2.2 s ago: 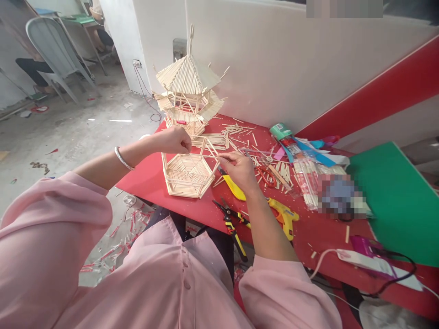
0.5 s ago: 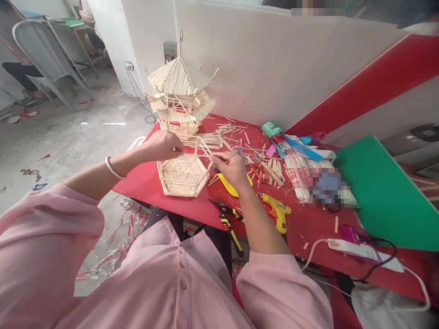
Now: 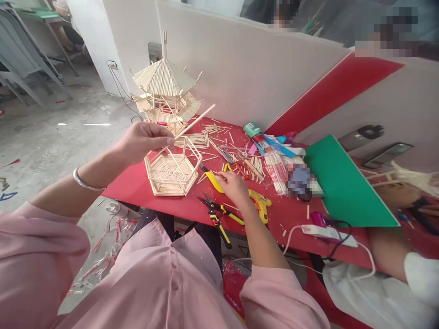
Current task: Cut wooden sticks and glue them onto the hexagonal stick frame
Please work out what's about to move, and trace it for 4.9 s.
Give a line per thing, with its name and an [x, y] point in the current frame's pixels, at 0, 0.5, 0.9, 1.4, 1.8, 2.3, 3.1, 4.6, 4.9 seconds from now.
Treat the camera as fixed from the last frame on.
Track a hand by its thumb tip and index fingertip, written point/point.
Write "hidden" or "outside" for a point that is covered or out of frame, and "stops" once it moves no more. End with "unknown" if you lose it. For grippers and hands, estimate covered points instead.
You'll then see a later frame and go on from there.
long wooden stick: [188, 127] [207, 174] [221, 189] [224, 192] [223, 191] [220, 191] stops
yellow and black utility knife: [214, 180] [230, 174] [243, 213] [234, 210] [232, 211] [228, 211] stops
left hand: [173, 143]/[173, 145] [209, 179]/[202, 181] [224, 193]/[217, 197] [226, 196]/[220, 200] [224, 195]/[218, 198] [224, 200]/[214, 199] [221, 200]/[207, 202] [218, 199]/[208, 202] [222, 202]/[209, 199]
right hand: [217, 176]/[216, 174] [227, 176]/[225, 173] [240, 214]/[232, 207] [224, 205]/[222, 205] [223, 207]/[219, 198] [219, 208]/[219, 198] [217, 211]/[219, 196] stops

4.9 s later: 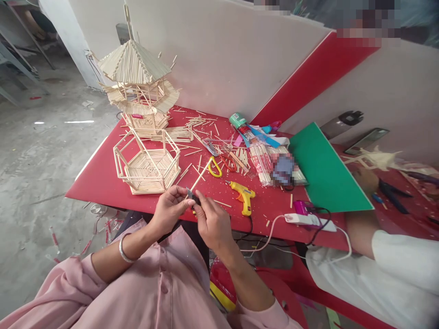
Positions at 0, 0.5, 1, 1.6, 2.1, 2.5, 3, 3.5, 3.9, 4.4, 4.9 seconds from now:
long wooden stick: [193, 186] [193, 186] [193, 185] [192, 188] [192, 187] [194, 186] [194, 187] [195, 184] [195, 189] [218, 202] [208, 187]
yellow and black utility knife: [202, 207] [204, 208] [204, 205] [203, 207] [201, 207] [202, 207] [202, 209] [208, 220] [217, 213] [261, 200] [211, 208]
left hand: [196, 198]/[186, 196] [193, 193]/[187, 195] [193, 197]/[187, 195] [192, 197]/[186, 197] [192, 196]/[184, 196] [192, 197]/[184, 199] [193, 198]/[189, 194] [196, 199]/[195, 194] [198, 201]/[196, 194] [202, 207]/[203, 215] [205, 196]/[202, 205]
right hand: [196, 205]/[195, 191] [203, 203]/[195, 199] [195, 205]/[198, 192] [195, 206]/[196, 192] [194, 206]/[194, 193] [194, 207]/[196, 193] [194, 208]/[196, 195] [203, 218]/[203, 207] [198, 210]/[197, 208] [245, 203]/[246, 195] [207, 208]/[206, 200]

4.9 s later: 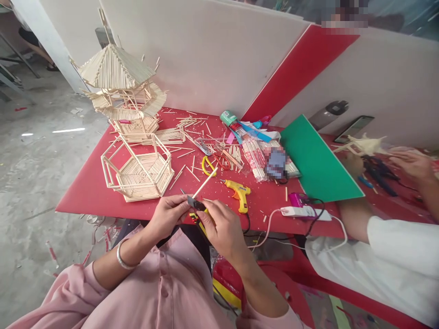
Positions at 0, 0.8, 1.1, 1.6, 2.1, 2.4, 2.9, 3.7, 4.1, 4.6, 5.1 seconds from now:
long wooden stick: [200, 189] [195, 186] [191, 187] [189, 186] [186, 185] [184, 184] [185, 187] [185, 186] [185, 188] [188, 186] [193, 191]
yellow and black utility knife: [205, 210] [200, 209] [198, 209] [196, 209] [193, 207] [192, 206] [195, 209] [193, 209] [193, 208] [192, 208] [225, 213]
left hand: [197, 200]/[196, 208] [189, 200]/[192, 205] [184, 200]/[185, 210] [182, 198]/[179, 213] [180, 197]/[178, 211] [180, 196]/[177, 212] [181, 198]/[186, 198] [182, 197]/[185, 199] [182, 198]/[186, 198] [180, 201]/[183, 199] [183, 202]/[191, 199]
right hand: [201, 210]/[200, 202] [196, 210]/[194, 199] [192, 210]/[193, 196] [190, 210]/[191, 197] [187, 209]/[187, 197] [186, 209]/[187, 196] [197, 204]/[190, 213] [188, 209]/[185, 200] [188, 210]/[188, 197] [186, 211]/[187, 196] [210, 206]/[209, 198]

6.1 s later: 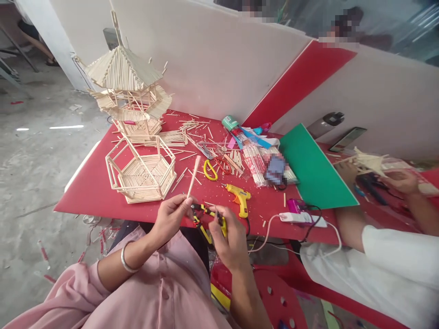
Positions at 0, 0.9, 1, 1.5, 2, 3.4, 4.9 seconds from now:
long wooden stick: [192, 184] [201, 187] [201, 187] [198, 187] [197, 188] [208, 218] [197, 195]
yellow and black utility knife: [222, 224] [203, 214] [203, 214] [200, 213] [198, 213] [238, 211] [199, 214]
left hand: [195, 199]/[198, 205] [195, 205]/[196, 213] [195, 205]/[196, 213] [192, 204]/[193, 214] [190, 204]/[192, 212] [202, 230]/[193, 237] [190, 207]/[184, 220]
right hand: [208, 217]/[207, 210] [196, 211]/[195, 212] [196, 211]/[194, 211] [193, 210]/[191, 210] [192, 211]/[192, 211] [226, 209]/[223, 205] [193, 213]/[193, 205]

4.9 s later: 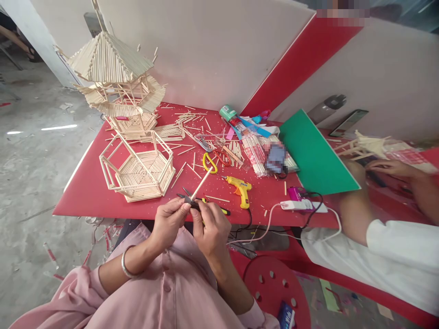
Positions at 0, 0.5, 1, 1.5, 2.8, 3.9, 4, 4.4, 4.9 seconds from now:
long wooden stick: [197, 190] [196, 189] [200, 203] [187, 183] [195, 182] [187, 180] [188, 183] [158, 172] [140, 161]
yellow and black utility knife: [200, 209] [217, 206] [221, 211] [208, 218] [198, 206] [218, 211] [214, 214] [198, 168] [199, 167]
left hand: [190, 203]/[185, 217] [193, 202]/[197, 200] [195, 204]/[192, 208] [194, 198]/[198, 196] [188, 199]/[189, 213] [185, 196]/[189, 198] [185, 199]/[190, 203] [140, 186]/[144, 189] [121, 163]/[129, 166]
right hand: [194, 209]/[194, 201] [209, 204]/[209, 194] [224, 206]/[213, 199] [195, 210]/[193, 216] [191, 204]/[192, 209] [200, 203]/[203, 206] [199, 205]/[200, 206] [196, 168]/[195, 164] [165, 154]/[163, 144]

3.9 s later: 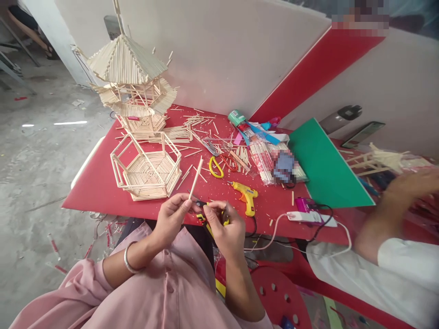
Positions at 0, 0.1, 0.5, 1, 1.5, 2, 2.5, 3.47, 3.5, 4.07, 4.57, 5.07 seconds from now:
long wooden stick: [194, 184] [195, 187] [167, 174] [149, 161] [144, 155] stops
yellow and black utility knife: [224, 218] [220, 220] [204, 171] stops
left hand: [192, 200]/[196, 202] [192, 202]/[196, 207] [149, 186]/[153, 190] [131, 162]/[139, 165] [112, 150]/[119, 153] [122, 155]/[125, 157] [122, 152]/[121, 158] [120, 154]/[122, 158] [120, 154]/[122, 158] [120, 154]/[122, 157] [117, 151]/[119, 156] [110, 148]/[116, 151]
right hand: [207, 208]/[208, 211] [205, 209]/[206, 210] [202, 172]/[202, 167] [175, 156]/[173, 146] [167, 154]/[166, 152] [167, 156]/[166, 153] [172, 153]/[171, 152] [173, 155]/[169, 152] [173, 156]/[169, 152] [175, 154]/[172, 151] [174, 154]/[174, 153] [175, 154]/[175, 152]

